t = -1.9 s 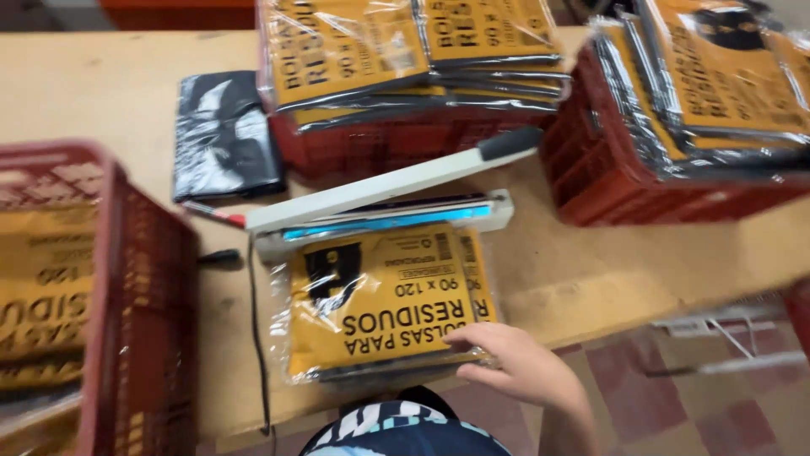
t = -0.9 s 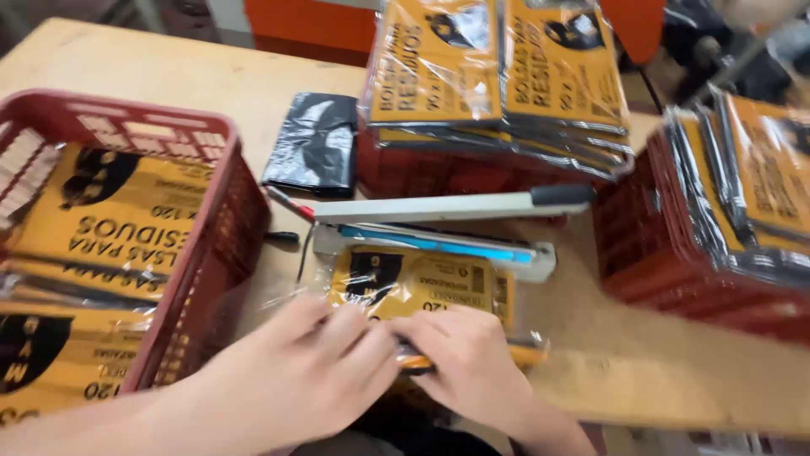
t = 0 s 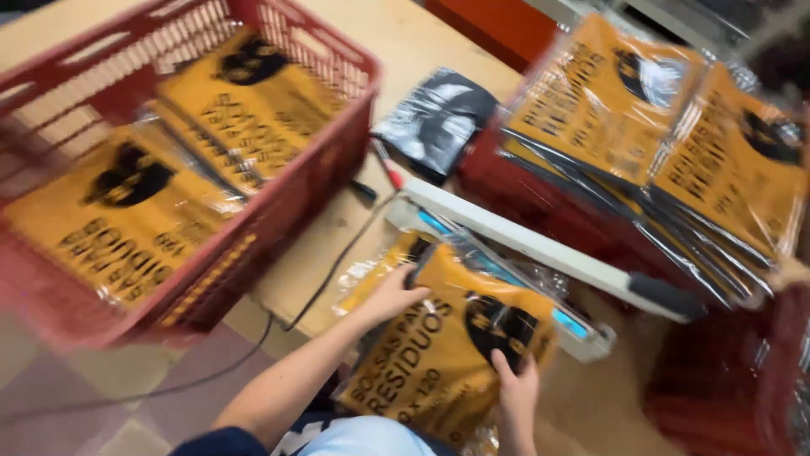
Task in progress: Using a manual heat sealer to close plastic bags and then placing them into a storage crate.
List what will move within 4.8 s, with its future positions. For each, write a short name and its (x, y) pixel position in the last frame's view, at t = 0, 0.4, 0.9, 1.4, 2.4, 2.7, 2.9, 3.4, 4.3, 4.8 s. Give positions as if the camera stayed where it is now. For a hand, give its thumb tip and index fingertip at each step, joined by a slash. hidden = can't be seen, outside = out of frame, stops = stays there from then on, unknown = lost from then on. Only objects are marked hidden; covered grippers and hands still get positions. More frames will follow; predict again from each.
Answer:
white manual heat sealer with lever: (538, 250) (538, 250) (538, 250) (538, 250) (538, 250) (531, 240) (516, 248) (500, 251) stops
yellow pack of garbage bags: (449, 348) (446, 349) (441, 340) (447, 342) (456, 335) (448, 334) (449, 335) (453, 332) (471, 318) (471, 318)
left hand: (429, 291)/(425, 272) (466, 278)/(451, 259) (451, 233)/(447, 235) (450, 230)/(443, 226) (450, 232)/(451, 230) (448, 228)/(444, 225) (446, 228)/(440, 229) (453, 239)/(439, 235) (449, 271)/(436, 261) (450, 268)/(437, 258)
right hand: (497, 351)/(508, 340) (527, 314)/(539, 312) (551, 301)/(550, 304) (554, 298)/(560, 300) (555, 281)/(559, 287) (552, 218)/(559, 225) (540, 231)/(541, 247) (522, 238)/(527, 254) stops

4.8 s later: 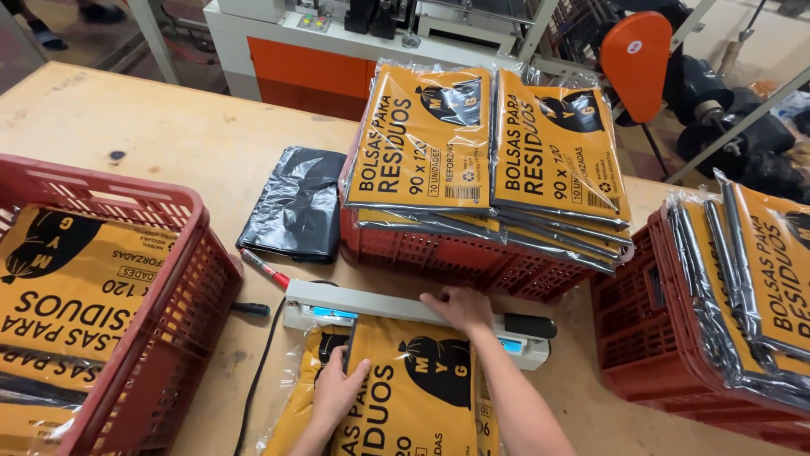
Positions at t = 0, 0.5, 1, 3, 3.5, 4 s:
yellow pack of garbage bags: (411, 399) (408, 399) (405, 421) hidden hidden hidden
yellow pack of garbage bags: (73, 285) (73, 285) (73, 285) (73, 285) (83, 277) outside
left hand: (368, 360)/(354, 352) (369, 361)/(357, 355) (370, 361)/(352, 351) (29, 403)/(14, 395) (28, 300)/(4, 329) outside

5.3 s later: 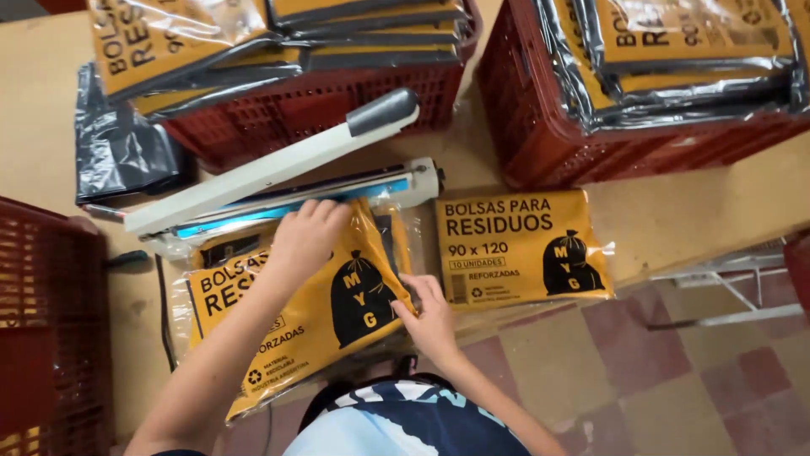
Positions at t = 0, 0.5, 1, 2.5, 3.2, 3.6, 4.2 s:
yellow pack of garbage bags: (310, 310) (303, 321) (302, 325) (305, 325) (309, 321) (275, 340) (290, 315)
left hand: (340, 241)/(342, 215) (336, 267)/(355, 262) (363, 257)/(370, 260) (374, 229)/(389, 219) (311, 210)/(318, 217) (179, 271)/(182, 275) (199, 239)/(205, 241)
right hand: (390, 306)/(398, 281) (400, 287)/(397, 290) (394, 269)/(390, 246) (426, 324)/(437, 322) (438, 293)/(439, 293) (371, 253)/(367, 256) (337, 199)/(339, 199)

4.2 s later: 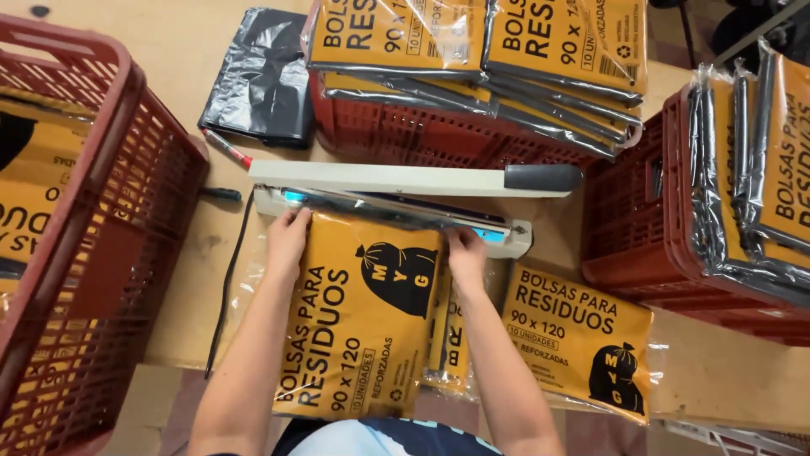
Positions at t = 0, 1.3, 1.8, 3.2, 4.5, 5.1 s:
white manual heat sealer with lever: (408, 177) (408, 177) (396, 180) (383, 194) (392, 196) (393, 174)
yellow pack of garbage bags: (361, 314) (372, 307) (374, 310) (364, 309) (364, 310) (397, 348)
left hand: (312, 209)/(312, 212) (318, 203)/(313, 198) (316, 200)/(308, 200) (345, 231)/(321, 230) (352, 253)/(331, 243) (396, 308)/(400, 286)
right hand: (447, 227)/(445, 227) (455, 217)/(452, 214) (396, 154)/(415, 154) (393, 186)/(409, 189) (412, 174)/(415, 175) (444, 337)/(454, 315)

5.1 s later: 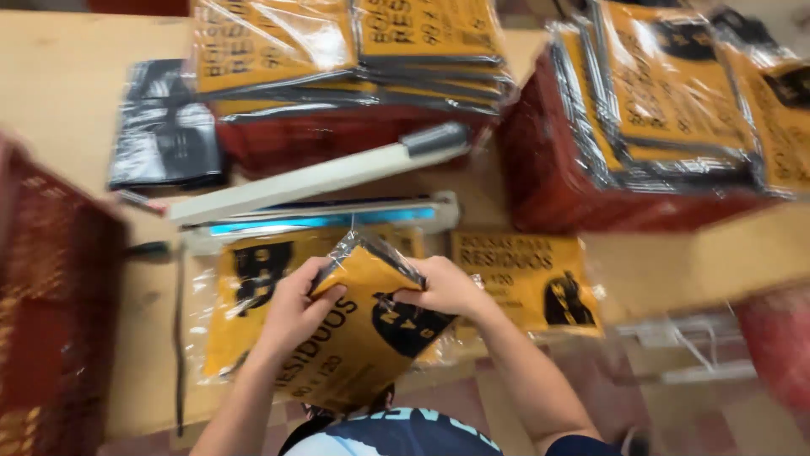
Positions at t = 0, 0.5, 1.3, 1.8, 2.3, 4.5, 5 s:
yellow pack of garbage bags: (354, 323) (511, 284) (515, 276) (525, 273) (523, 274) (531, 277) (531, 277)
left hand: (342, 287)/(339, 266) (454, 251)/(442, 228) (519, 302)/(507, 262) (519, 300)/(507, 262) (521, 300)/(507, 261) outside (12, 229)/outside
right hand: (394, 300)/(398, 279) (586, 278)/(592, 271) (570, 267)/(580, 279) (538, 263)/(556, 247) (526, 268)/(544, 241) (356, 310)/(355, 304) (248, 321)/(269, 250)

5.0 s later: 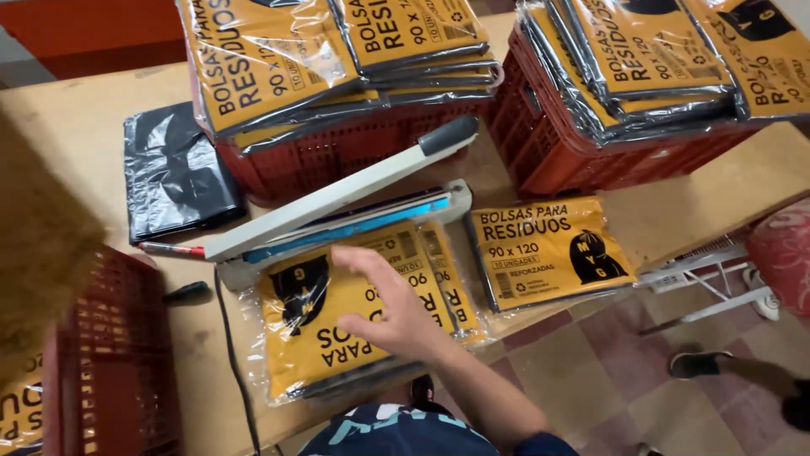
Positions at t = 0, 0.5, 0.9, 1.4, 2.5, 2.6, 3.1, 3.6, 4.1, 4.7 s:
white manual heat sealer with lever: (342, 193) (342, 193) (342, 193) (342, 193) (342, 193) (342, 193) (339, 195) (335, 207) stops
yellow pack of garbage bags: (38, 247) (378, 294) (378, 321) (377, 319) (369, 313) (368, 313) (369, 310) (363, 305) (361, 297) (362, 290)
left hand: (114, 278)/(61, 247) (319, 251)/(314, 240) (308, 240)/(307, 246) (294, 248)/(288, 251) (278, 251)/(275, 248) (278, 250)/(276, 247) (271, 250)/(264, 250) (278, 247)/(265, 253) (312, 271)/(290, 274) (314, 272)/(292, 275)
right hand: (333, 323)/(335, 257) (415, 269)/(424, 245) (408, 239)/(413, 223) (405, 216)/(403, 216) (398, 200)/(395, 200) (399, 199)/(396, 200) (345, 171)/(355, 165) (342, 192)/(359, 193) stops

